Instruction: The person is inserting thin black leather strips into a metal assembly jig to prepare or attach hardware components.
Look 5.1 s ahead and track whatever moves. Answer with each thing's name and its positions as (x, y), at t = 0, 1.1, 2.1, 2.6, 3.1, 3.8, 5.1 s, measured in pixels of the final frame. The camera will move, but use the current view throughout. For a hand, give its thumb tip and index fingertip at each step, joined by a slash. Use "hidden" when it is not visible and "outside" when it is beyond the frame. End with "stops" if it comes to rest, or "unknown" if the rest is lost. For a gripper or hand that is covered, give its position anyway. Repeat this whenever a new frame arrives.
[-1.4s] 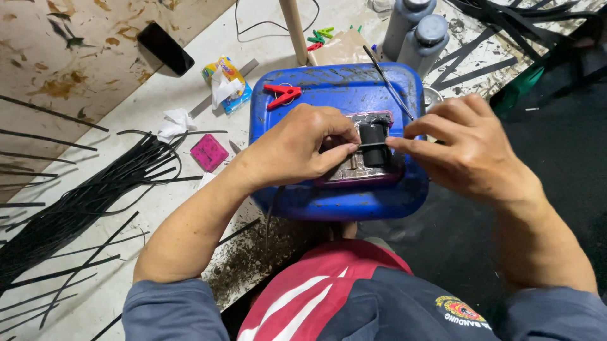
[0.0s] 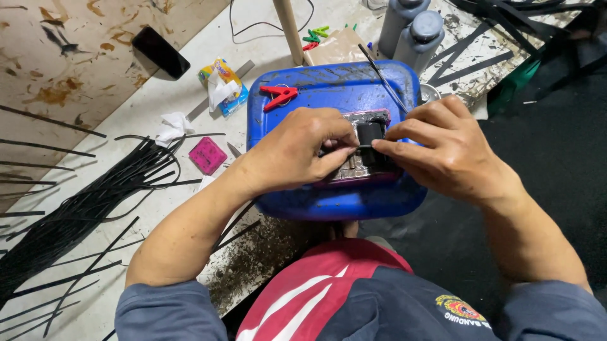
thin black leather strip: (365, 146) (371, 147) (376, 145) (378, 146) (401, 144) (406, 155) (362, 331)
left hand: (353, 151)/(353, 150) (353, 149)/(353, 149) (353, 151)/(353, 151) (355, 164)/(372, 148) (381, 197)/(394, 140) (376, 177)/(372, 179) (347, 340)/(351, 337)
right hand: (384, 149)/(374, 143) (402, 150)/(392, 141) (407, 140)/(403, 140) (405, 143)/(391, 140) (426, 142)/(413, 137) (435, 155)/(428, 153) (380, 329)/(379, 321)

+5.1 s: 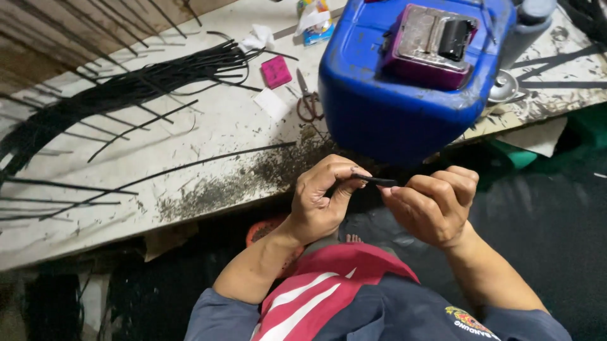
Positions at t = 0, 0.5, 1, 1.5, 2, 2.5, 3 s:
thin black leather strip: (376, 180) (344, 198) (317, 207) (284, 241) (249, 336) outside outside
left hand: (362, 176)/(367, 174) (328, 197)/(329, 198) (304, 215)/(296, 228) (270, 245)/(268, 254) outside outside outside
right hand: (390, 189)/(391, 185) (355, 197)/(362, 202) (324, 206)/(333, 206) (292, 239)/(300, 242) (263, 333)/outside outside outside

